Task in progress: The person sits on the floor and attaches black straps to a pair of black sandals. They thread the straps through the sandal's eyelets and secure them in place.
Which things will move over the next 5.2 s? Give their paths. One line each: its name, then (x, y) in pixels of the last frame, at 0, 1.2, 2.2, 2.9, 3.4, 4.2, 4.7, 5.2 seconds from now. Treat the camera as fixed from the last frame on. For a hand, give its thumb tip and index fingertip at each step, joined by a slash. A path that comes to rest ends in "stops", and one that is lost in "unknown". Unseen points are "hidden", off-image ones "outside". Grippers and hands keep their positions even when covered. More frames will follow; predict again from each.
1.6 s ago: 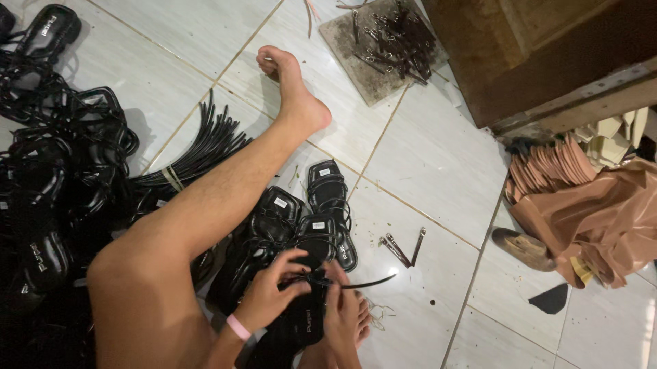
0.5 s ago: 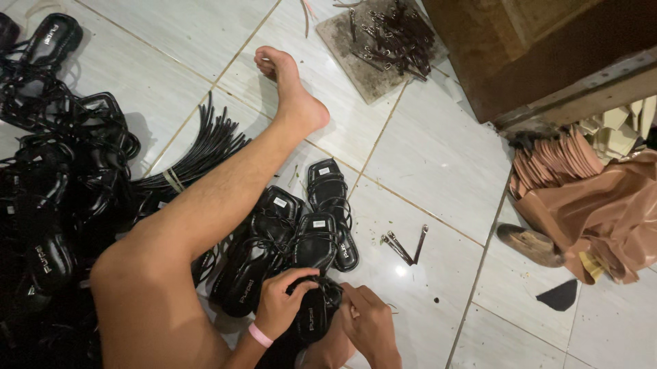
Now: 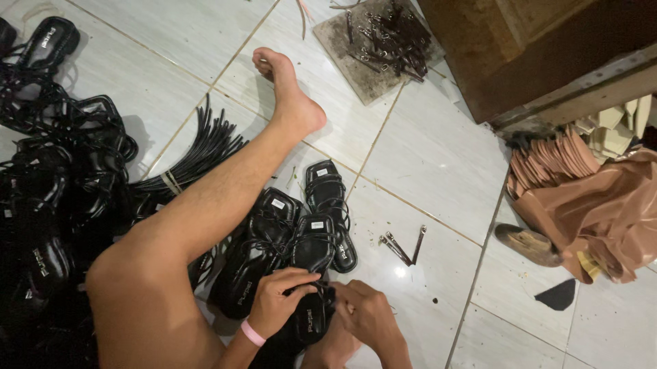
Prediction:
left hand: (313, 289)/(316, 274) (298, 276)/(302, 267) (306, 300)/(311, 293) (308, 294)/(308, 289) (304, 296)/(306, 291) (295, 301)/(297, 296) (298, 298)/(296, 294) (290, 300)/(330, 291)
right hand: (339, 299)/(331, 285) (308, 287)/(311, 270) (323, 289)/(322, 274) (318, 295)/(319, 278) (322, 296)/(321, 279) (317, 302)/(318, 280) (315, 302)/(316, 274) (330, 299)/(322, 275)

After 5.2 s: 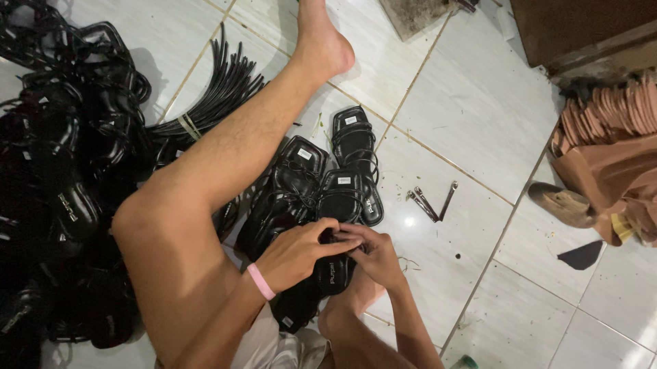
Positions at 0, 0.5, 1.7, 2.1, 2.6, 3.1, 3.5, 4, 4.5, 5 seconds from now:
left hand: (313, 250)/(354, 244) (319, 249)/(346, 242) (329, 252)/(335, 222) (332, 252)/(326, 239) (334, 255)/(327, 242) (322, 247)/(321, 239) (325, 245)/(325, 238) (331, 254)/(325, 241) (325, 258)/(325, 242) (333, 256)/(337, 239)
right hand: (350, 249)/(343, 227) (345, 249)/(340, 234) (347, 243)/(344, 230) (346, 240)/(341, 237) (345, 240)/(341, 238) (341, 241)/(338, 238) (349, 244)/(348, 232) (344, 247)/(341, 246) (354, 243)/(349, 230) (347, 243)/(341, 237)

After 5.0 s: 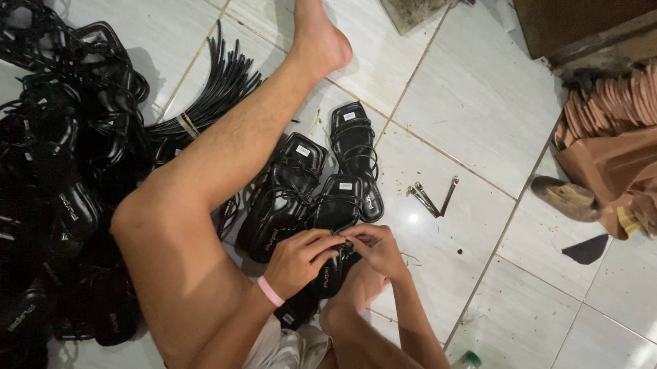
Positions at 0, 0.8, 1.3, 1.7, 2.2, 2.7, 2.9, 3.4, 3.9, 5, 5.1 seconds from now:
thin black strap: (344, 243) (345, 235) (342, 242) (338, 241) (332, 239) (333, 236) (331, 239) (334, 236) (328, 236) stops
left hand: (334, 253)/(338, 235) (330, 255)/(334, 228) (335, 253)/(337, 229) (339, 254)/(334, 225) (329, 245)/(326, 230) (324, 232)/(326, 232) (322, 232)/(323, 232) (328, 233)/(326, 233) (323, 230)/(320, 236) stops
right hand: (349, 239)/(343, 234) (357, 235)/(353, 224) (346, 245)/(347, 240) (345, 242)/(344, 237) (333, 249)/(335, 232) (325, 240)/(330, 231) (324, 243)/(332, 237) (325, 246)/(331, 231) (320, 243)/(326, 238) (320, 243)/(325, 232) (320, 242)/(325, 232)

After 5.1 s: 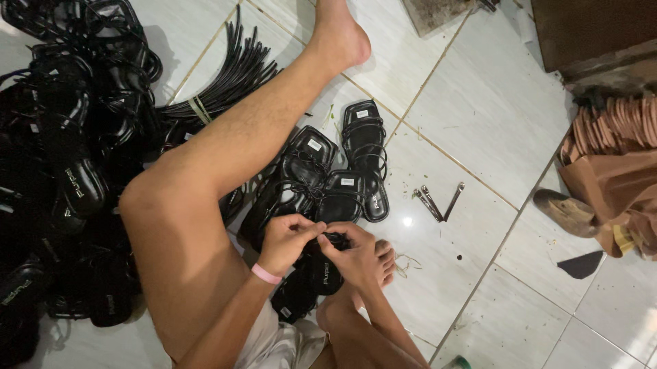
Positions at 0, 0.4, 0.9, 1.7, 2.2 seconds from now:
left hand: (321, 226)/(318, 232) (320, 228)/(314, 234) (333, 248)/(335, 227) (327, 231)/(330, 221) (325, 227)/(324, 225)
right hand: (320, 238)/(326, 228) (320, 241)/(326, 233) (354, 240)/(354, 231) (335, 243)/(338, 237) (319, 238)/(328, 223)

